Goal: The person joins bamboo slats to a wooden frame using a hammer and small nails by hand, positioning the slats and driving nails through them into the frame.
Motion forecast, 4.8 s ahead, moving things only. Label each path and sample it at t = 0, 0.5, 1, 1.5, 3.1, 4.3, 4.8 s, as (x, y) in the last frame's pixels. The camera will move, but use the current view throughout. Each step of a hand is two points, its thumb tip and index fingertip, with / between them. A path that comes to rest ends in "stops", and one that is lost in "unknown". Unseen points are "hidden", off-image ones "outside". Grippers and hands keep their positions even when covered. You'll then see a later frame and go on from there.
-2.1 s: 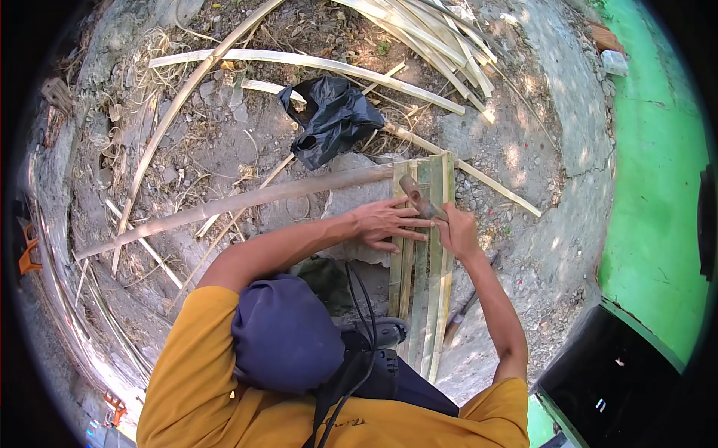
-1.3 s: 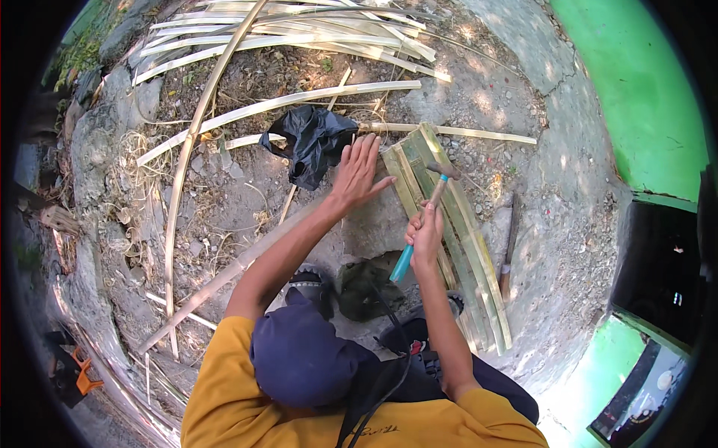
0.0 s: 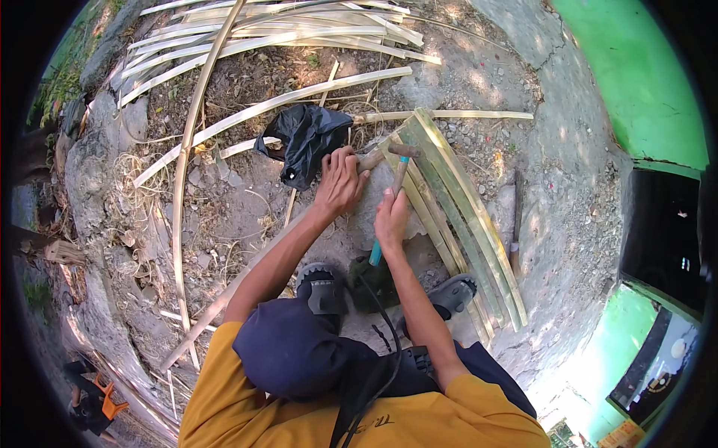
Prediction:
hammer with teal handle: (393, 196) (400, 204) (429, 210) (409, 193) (411, 193) (495, 162) (445, 165)
left hand: (367, 170)/(357, 157) (367, 170)/(358, 151) (388, 149)/(386, 145) (358, 184)/(354, 164) (346, 185)/(342, 178) (352, 182)/(346, 177) (349, 187)/(342, 177)
right hand: (398, 185)/(395, 188) (400, 193)/(391, 194) (423, 202)/(417, 205) (406, 195)/(402, 198) (400, 192)/(402, 196) (471, 160)/(456, 161) (438, 165)/(441, 173)

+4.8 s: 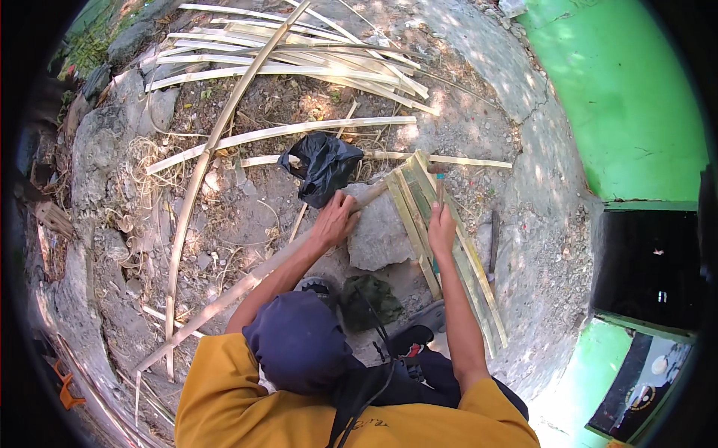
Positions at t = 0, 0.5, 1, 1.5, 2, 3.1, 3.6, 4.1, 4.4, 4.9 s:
hammer with teal handle: (439, 202) (461, 213) (441, 221) (437, 220) (476, 195) (495, 334) (569, 313) (642, 209) (605, 222) (551, 267)
bamboo slat frame with cross rail: (424, 207) (423, 212) (420, 211) (421, 211) (425, 213) (548, 206) (687, 220) hidden hidden (457, 147)
left hand: (355, 212)/(350, 202) (335, 222)/(324, 211) (332, 221)/(321, 208) (331, 223)/(321, 209) (336, 221)/(322, 213) (425, 208)/(404, 225) unknown
right hand: (434, 200)/(435, 208) (447, 207)/(461, 209) (413, 240)/(450, 220) (414, 239)/(447, 221) (472, 202)/(479, 202) (489, 326)/(486, 332) (579, 295)/(573, 296) (651, 185)/(643, 191) (610, 199)/(608, 204) (547, 252)/(547, 257)

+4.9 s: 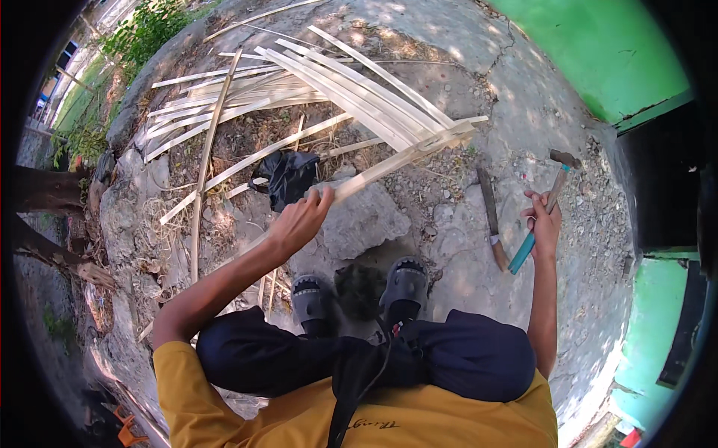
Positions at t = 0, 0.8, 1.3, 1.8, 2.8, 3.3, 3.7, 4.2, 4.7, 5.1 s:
hammer with teal handle: (546, 208) (459, 198) (461, 195) (424, 229) (415, 190) (415, 188) (442, 206) (400, 263) (399, 260) (437, 241)
bamboo slat frame with cross rail: (381, 118) (392, 168) (394, 165) (358, 197) (367, 192) (374, 188) stops
left hand: (316, 206)/(323, 187) (330, 251)/(319, 233) (280, 278)/(271, 270) (240, 289)/(234, 275) (343, 171)/(327, 154) (355, 167)/(338, 140) (357, 231)/(348, 196) unknown
right hand: (536, 193)/(539, 198) (445, 187)/(449, 188) (443, 189)/(450, 189) (415, 225)/(413, 216) (399, 189)/(406, 184) (398, 183)/(403, 181) (428, 204)/(430, 205) (401, 267)/(402, 261) (398, 264)/(401, 256) (428, 237)/(430, 240)

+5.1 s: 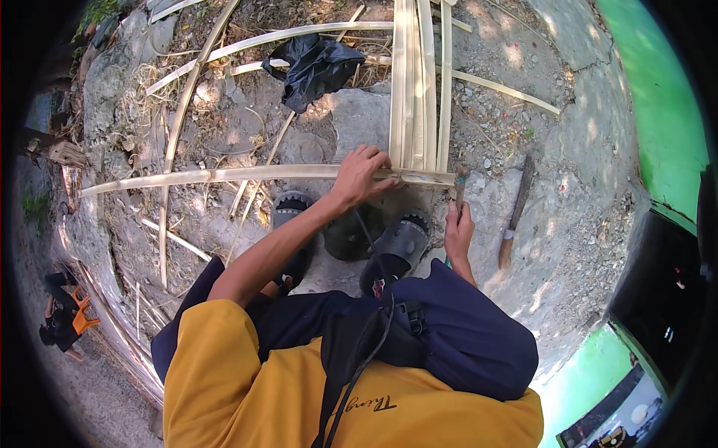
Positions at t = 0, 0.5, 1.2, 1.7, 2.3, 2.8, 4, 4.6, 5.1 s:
hammer with teal handle: (458, 209) (454, 205) (452, 205) (451, 205) (422, 209) (425, 203) (465, 195) (467, 194) (471, 197)
left hand: (395, 180)/(386, 163) (398, 175)/(390, 164) (397, 183)/(397, 166) (397, 178)/(392, 164) (390, 182)/(400, 148) (393, 182)/(398, 144) (394, 183)/(387, 139) (394, 181)/(389, 140) (393, 136)/(390, 146)
right hand: (451, 202)/(450, 205) (449, 201)/(446, 205) (447, 201)/(443, 210) (447, 200)/(444, 209) (420, 213)/(422, 204) (423, 205)/(426, 201) (452, 180)/(461, 183) (453, 182)/(463, 182) (454, 184)/(467, 181)

